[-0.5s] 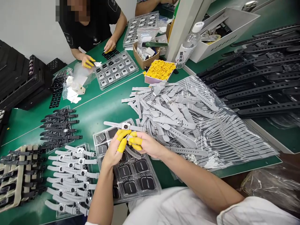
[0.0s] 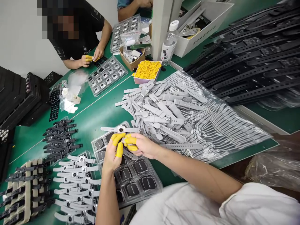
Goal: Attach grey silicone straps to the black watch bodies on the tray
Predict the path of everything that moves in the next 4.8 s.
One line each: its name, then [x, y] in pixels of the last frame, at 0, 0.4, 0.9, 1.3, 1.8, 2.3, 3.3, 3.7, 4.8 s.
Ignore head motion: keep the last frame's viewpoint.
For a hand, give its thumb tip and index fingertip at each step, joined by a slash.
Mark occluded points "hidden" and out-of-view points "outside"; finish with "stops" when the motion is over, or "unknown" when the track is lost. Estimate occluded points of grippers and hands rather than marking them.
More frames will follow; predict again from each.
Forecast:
black smartwatch body: [121, 139] [120, 139] [108, 144] [109, 145] [108, 147] [106, 140] [113, 140] stops
black smartwatch body: hidden hidden hidden hidden hidden hidden hidden [97, 142] [132, 140]
grey silicone strap: [126, 141] [125, 141] [122, 141] [119, 146] [118, 150] [118, 140] [124, 139] stops
grey silicone strap pair: hidden hidden hidden hidden hidden hidden [150, 121] [157, 138] [138, 142]
left hand: [121, 143]/[126, 135] [121, 142]/[125, 135] [99, 149]/[103, 142] [101, 149]/[106, 143] [100, 151]/[105, 145] [94, 145]/[100, 142] [98, 147]/[99, 141] [101, 143]/[100, 141] [133, 143]/[136, 134]
right hand: [123, 142]/[128, 143] [123, 140]/[126, 143] [124, 146]/[123, 142] [127, 149]/[128, 152] [122, 154]/[127, 155] [125, 142]/[126, 145] [153, 122]/[149, 120] [147, 144]/[145, 141] [134, 143]/[140, 143]

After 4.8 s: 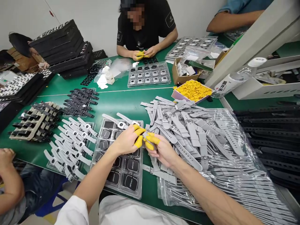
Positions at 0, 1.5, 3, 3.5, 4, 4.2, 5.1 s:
black smartwatch body: [142, 134] [143, 135] [103, 127] [109, 126] stops
black smartwatch body: hidden hidden hidden hidden hidden [138, 138] [144, 137]
grey silicone strap pair: [148, 139] [147, 142] [117, 135] [119, 131] [116, 130] stops
grey silicone strap pair: hidden hidden hidden hidden hidden [165, 144] [147, 145]
left hand: [141, 137]/[147, 133] [141, 137]/[151, 131] [98, 129]/[105, 130] [105, 123]/[107, 124] [132, 144]/[131, 143] [135, 144]/[134, 143] [140, 140]/[151, 134]

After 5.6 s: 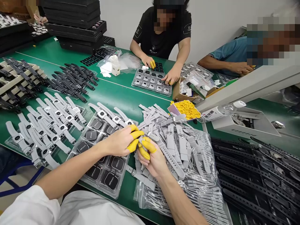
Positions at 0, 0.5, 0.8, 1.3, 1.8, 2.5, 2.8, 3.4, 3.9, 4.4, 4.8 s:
black smartwatch body: [139, 137] [135, 135] [106, 107] [138, 138] [138, 138] [138, 138] [121, 130] [124, 135] [124, 135] [124, 135] hidden
black smartwatch body: hidden hidden hidden hidden hidden hidden hidden hidden [114, 127] [115, 125] [137, 136]
grey silicone strap pair: [143, 145] [143, 153] [133, 143] [139, 146] [141, 144] [145, 149] [133, 141] [134, 146] [134, 146] [134, 146] hidden
grey silicone strap pair: hidden hidden hidden hidden hidden hidden hidden hidden [167, 142] [141, 145] [141, 149]
left hand: [136, 141]/[144, 136] [139, 139]/[139, 134] [119, 109]/[117, 108] [131, 140]/[145, 137] [136, 141]/[146, 137] [132, 141]/[145, 131] [108, 123]/[113, 125] [110, 128]/[112, 130] [108, 130]/[111, 134] [119, 130]/[119, 130] [135, 142]/[143, 136]
right hand: [141, 140]/[143, 147] [142, 140]/[137, 144] [134, 144]/[133, 150] [138, 142]/[138, 148] [140, 140]/[142, 146] [139, 143]/[139, 145] [135, 145]/[133, 146] [155, 146]/[155, 141] [167, 143]/[166, 146] [140, 145]/[137, 148] [139, 146]/[136, 150]

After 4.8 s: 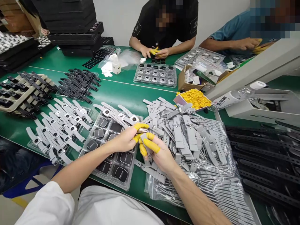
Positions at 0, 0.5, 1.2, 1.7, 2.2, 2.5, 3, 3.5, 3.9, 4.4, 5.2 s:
black smartwatch body: [142, 131] [142, 133] [142, 131] [140, 132] [141, 133] [140, 134] [140, 135] [140, 135] [139, 135] [140, 134] [111, 112]
grey silicone strap pair: [147, 142] [146, 140] [147, 137] [143, 138] [145, 142] [144, 141] [144, 142] [143, 142] [143, 141] [144, 140] [136, 140]
left hand: [141, 136]/[148, 129] [134, 135]/[149, 129] [139, 136]/[151, 127] [139, 135]/[147, 130] [136, 137]/[147, 128] [136, 136]/[147, 131] [136, 136]/[147, 132] [134, 138]/[147, 130] [131, 138]/[145, 131] [138, 138]/[145, 132] [122, 110]/[120, 110]
right hand: [144, 139]/[141, 143] [144, 136]/[144, 142] [147, 134]/[148, 141] [144, 135]/[144, 141] [144, 138]/[144, 145] [142, 137]/[144, 146] [141, 138]/[143, 146] [142, 137]/[141, 145] [142, 135]/[143, 144] [143, 134]/[143, 142] [138, 138]/[138, 146]

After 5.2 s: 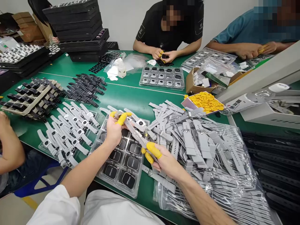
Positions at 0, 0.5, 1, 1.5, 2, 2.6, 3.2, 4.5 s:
black smartwatch body: [118, 116] [149, 138] [149, 140] [147, 142] [138, 135] [123, 130] stops
black smartwatch body: hidden hidden hidden hidden hidden hidden [109, 126] [146, 136]
grey silicone strap pair: [144, 145] [152, 145] [152, 146] [151, 148] [147, 143] [132, 140] stops
grey silicone strap pair: hidden hidden hidden hidden hidden hidden [178, 123] [152, 141]
left hand: [130, 115]/[127, 115] [142, 140]/[158, 135] [146, 144]/[156, 136] [147, 145]/[157, 138] [120, 128]/[127, 129] [119, 125]/[118, 126] [110, 128]/[109, 127] [145, 140]/[155, 133]
right hand: [146, 144]/[146, 152] [150, 142]/[151, 148] [151, 141]/[154, 148] [150, 143]/[153, 149] [148, 148]/[146, 150] [163, 138]/[159, 134] [175, 134]/[178, 133] [151, 140]/[153, 147]

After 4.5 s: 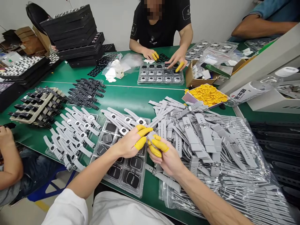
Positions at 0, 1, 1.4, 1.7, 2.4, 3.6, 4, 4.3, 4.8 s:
black smartwatch body: [146, 134] [122, 119] [146, 138] [147, 136] [148, 137] [111, 128] stops
black smartwatch body: [137, 148] [137, 148] [137, 148] [137, 148] [137, 148] [137, 148] [140, 147] [138, 137] [150, 137]
grey silicone strap pair: [152, 139] [150, 144] [150, 146] [151, 142] [152, 142] [121, 135] [118, 133] hidden hidden
grey silicone strap pair: hidden hidden hidden hidden hidden [198, 135] [185, 139] [156, 140] [156, 144]
left hand: [145, 139]/[155, 131] [129, 118]/[129, 115] [140, 142]/[156, 133] [142, 139]/[155, 132] [145, 142]/[155, 132] [118, 131]/[117, 131] [137, 151]/[134, 149] [138, 143]/[138, 141] [144, 140]/[161, 134]

